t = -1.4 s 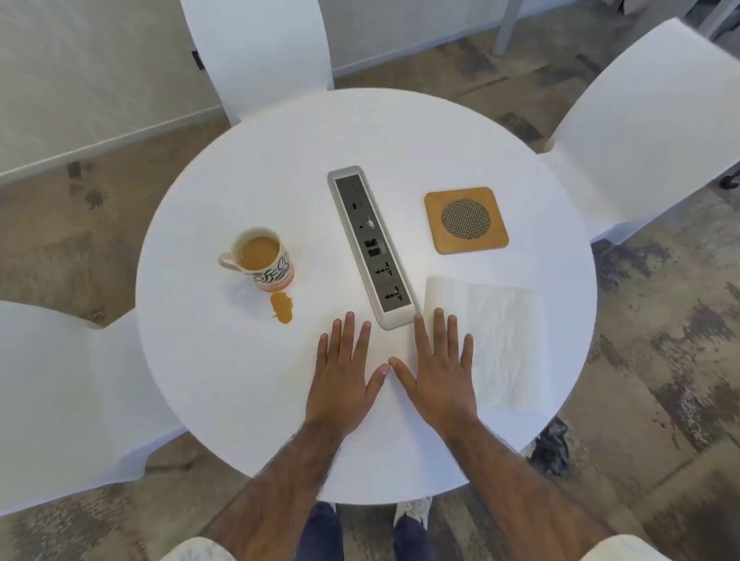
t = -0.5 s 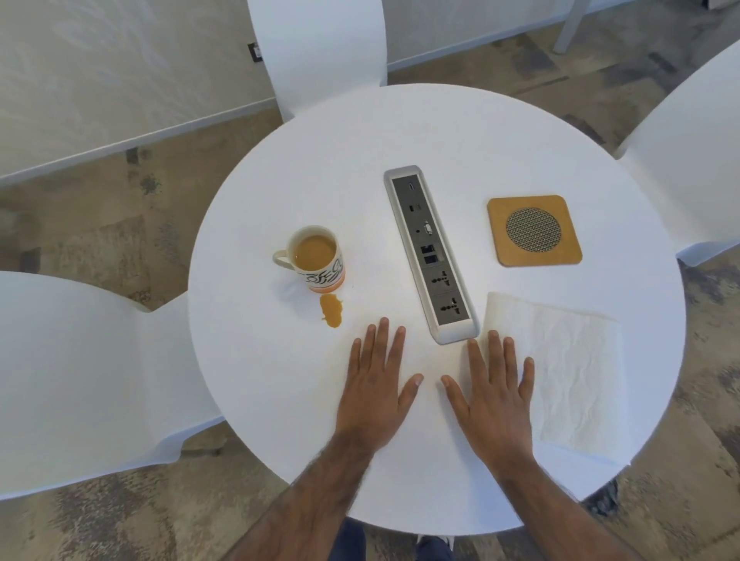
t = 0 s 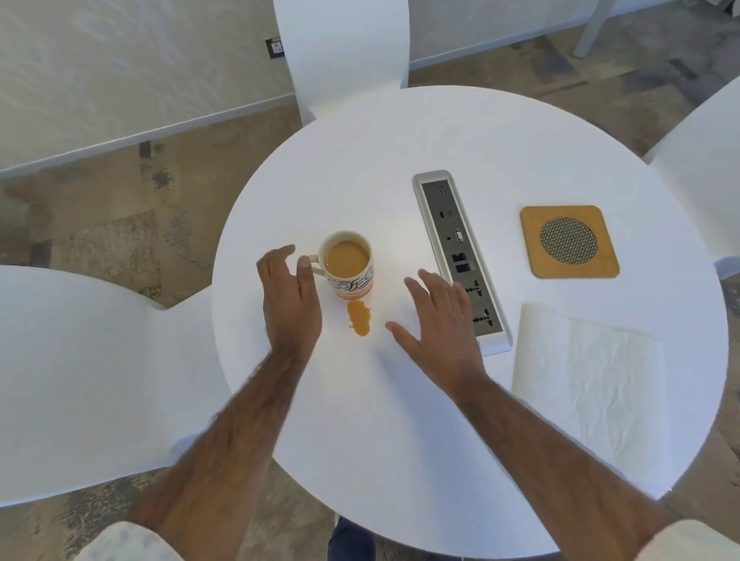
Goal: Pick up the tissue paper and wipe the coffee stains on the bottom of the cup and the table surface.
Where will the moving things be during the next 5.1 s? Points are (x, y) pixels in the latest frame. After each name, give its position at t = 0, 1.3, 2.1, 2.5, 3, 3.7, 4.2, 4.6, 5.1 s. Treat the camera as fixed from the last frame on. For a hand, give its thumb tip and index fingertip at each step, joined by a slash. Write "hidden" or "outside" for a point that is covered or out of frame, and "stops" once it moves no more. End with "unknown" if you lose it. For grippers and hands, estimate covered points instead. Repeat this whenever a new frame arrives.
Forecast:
white coffee mug with lettering: (347, 265) (346, 263) (359, 244) (359, 250) (362, 250) (366, 240) stops
white tissue paper: (591, 393) (591, 393) (591, 393) (591, 393) (591, 393) (591, 393) (591, 393) (588, 372) (541, 382)
left hand: (301, 262)/(299, 253) (316, 243)/(330, 267) (326, 225)/(341, 245) (328, 230)/(343, 250) (330, 231)/(345, 251) (334, 220)/(348, 240) (339, 220)/(354, 239) (335, 218)/(351, 240) (332, 214)/(347, 234)
right hand: (395, 320)/(414, 284) (350, 287)/(361, 247) (523, 331)/(518, 330) (505, 399)/(542, 393) (526, 397)/(536, 399) (509, 455)/(530, 421) (509, 449)/(530, 440) (557, 421)/(558, 421) (622, 399)/(646, 407)

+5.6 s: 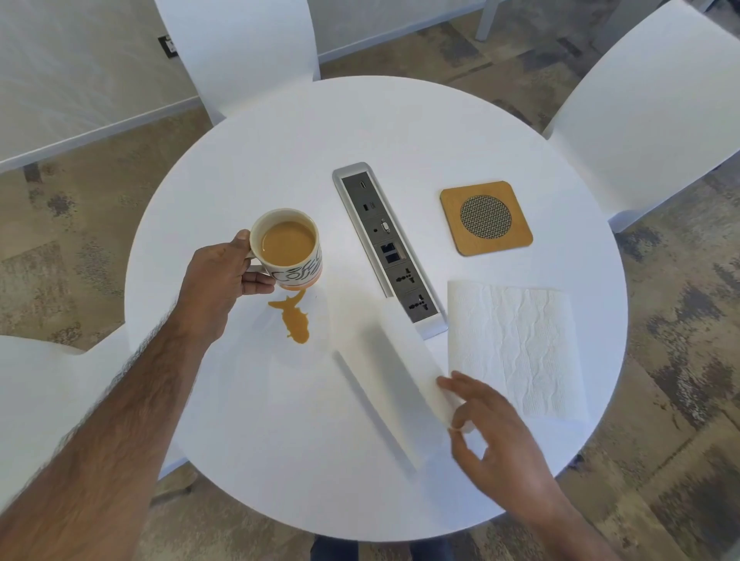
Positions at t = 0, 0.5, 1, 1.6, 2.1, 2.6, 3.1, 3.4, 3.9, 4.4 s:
white coffee mug with lettering: (288, 249) (288, 250) (287, 250) (289, 245) (303, 234) (328, 234) (333, 227) (336, 232) (326, 228) (325, 218)
white tissue paper: (399, 376) (372, 387) (341, 383) (351, 349) (381, 285) (388, 257) (369, 249) (371, 259) (350, 280) (345, 277)
left hand: (247, 231)/(269, 252) (246, 232)/(268, 253) (242, 234)/(264, 254) (239, 226)/(267, 249) (248, 208)/(280, 233) (273, 205)/(303, 234) (282, 201)/(314, 232) (283, 206)/(312, 234) (271, 205)/(303, 232) (267, 199)/(300, 227)
right hand: (449, 435)/(452, 432) (386, 385)/(406, 355) (338, 425)/(363, 369) (392, 325)/(375, 327) (427, 274)/(403, 264) (435, 238)/(391, 218) (369, 216)/(348, 206) (354, 203)/(331, 214) (357, 205)/(329, 208) (362, 225)/(342, 239)

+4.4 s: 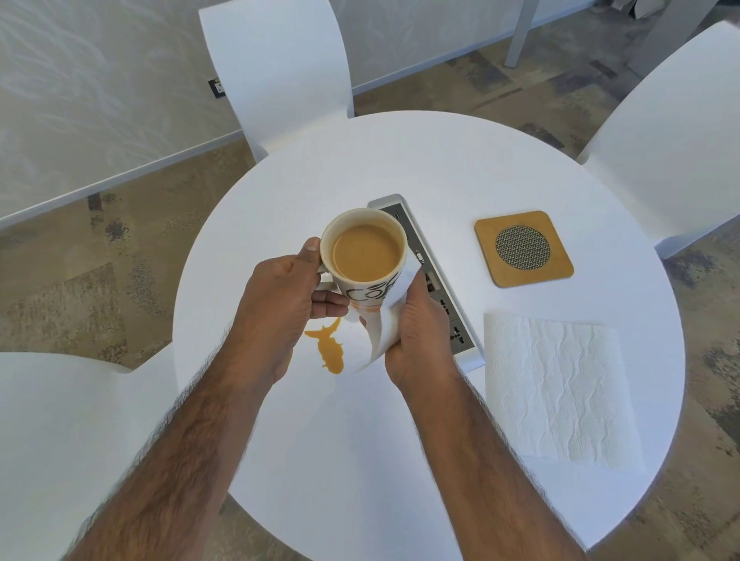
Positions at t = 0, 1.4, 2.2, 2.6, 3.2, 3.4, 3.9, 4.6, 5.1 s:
white coffee mug with lettering: (365, 258) (370, 262) (353, 268) (356, 270) (365, 274) (365, 272) (372, 261) (371, 264) (342, 259)
white tissue paper: (386, 317) (410, 296) (386, 308) (387, 312) (401, 323) (409, 327) (385, 322) (389, 317) (381, 314)
left hand: (312, 241)/(341, 266) (316, 240)/(346, 267) (302, 250)/(334, 277) (305, 251)/(337, 276) (313, 255)/(344, 282) (310, 253)/(341, 279) (317, 243)/(349, 269) (318, 243)/(344, 272) (294, 243)/(320, 267)
right hand: (400, 262)/(380, 276) (396, 244)/(377, 240) (359, 272)/(330, 266) (349, 301)/(331, 294) (369, 328)/(366, 318) (410, 304)/(391, 300) (436, 265)/(401, 249) (375, 262)/(370, 261) (373, 264)/(377, 274)

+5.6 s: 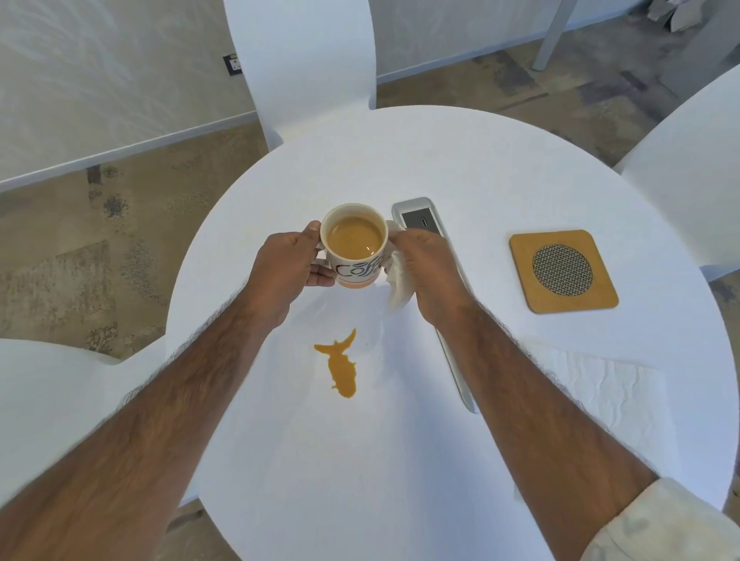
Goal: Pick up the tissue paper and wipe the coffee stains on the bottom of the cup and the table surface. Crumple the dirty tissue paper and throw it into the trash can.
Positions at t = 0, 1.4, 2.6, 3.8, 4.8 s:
white tissue paper: (399, 281) (397, 275) (362, 318) (334, 342) (340, 348)
left hand: (314, 223)/(333, 246) (320, 227)/(322, 248) (319, 327)/(319, 292) (273, 344)/(285, 327) (303, 361)/(298, 327)
right hand: (385, 237)/(392, 252) (404, 247)/(397, 259) (389, 318)/(389, 291) (385, 322)/(371, 306) (380, 349)/(376, 334)

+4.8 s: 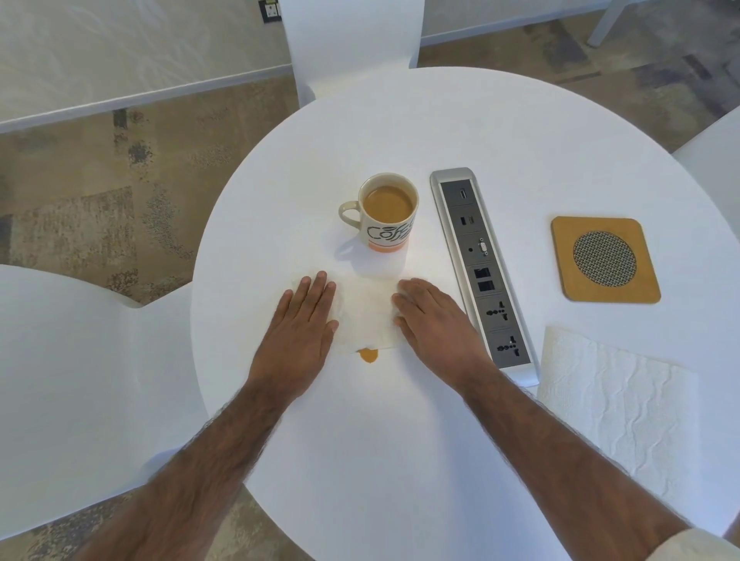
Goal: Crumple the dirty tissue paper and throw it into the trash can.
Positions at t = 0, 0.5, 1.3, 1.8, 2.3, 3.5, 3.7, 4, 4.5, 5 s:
white tissue paper: (365, 312) (360, 314) (347, 282) (340, 306) (337, 310) (357, 351) (367, 359) (411, 295) (375, 355) (376, 425)
left hand: (328, 321)/(325, 288) (320, 303)/(323, 302) (355, 298)/(370, 275) (277, 317)/(284, 296) (292, 323)/(275, 285) stops
right hand: (406, 318)/(403, 303) (405, 304)/(407, 307) (387, 298)/(369, 263) (358, 312)/(368, 289) (335, 330)/(338, 288) (381, 343)/(363, 340) (388, 354)/(369, 349) (423, 286)/(412, 284) (400, 375)/(375, 363) (394, 419)/(377, 418)

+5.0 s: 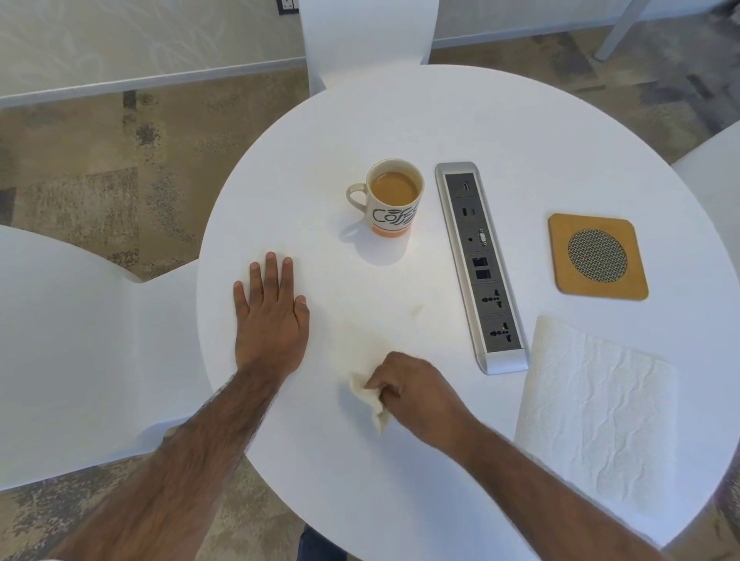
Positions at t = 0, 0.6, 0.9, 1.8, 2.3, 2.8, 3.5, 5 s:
white tissue paper: (370, 398) (398, 335) (385, 371) (414, 377) (419, 358) (379, 366) (286, 344) hidden
white tissue paper: (600, 411) (600, 411) (600, 411) (600, 411) (600, 411) (600, 411) (517, 376) (383, 342)
left hand: (294, 299)/(281, 263) (294, 298)/(281, 261) (295, 298)/(282, 262) (296, 297)/(281, 262) (371, 310)/(379, 303) (383, 358)/(390, 339) (286, 339)/(283, 327) (373, 331)/(394, 326)
right hand: (388, 393)/(372, 391) (413, 326)/(398, 324) (417, 376)/(400, 381) (429, 366)/(411, 368) (415, 356)/(417, 337) (525, 363)/(538, 338) (505, 374)/(523, 333) (386, 339)/(401, 313)

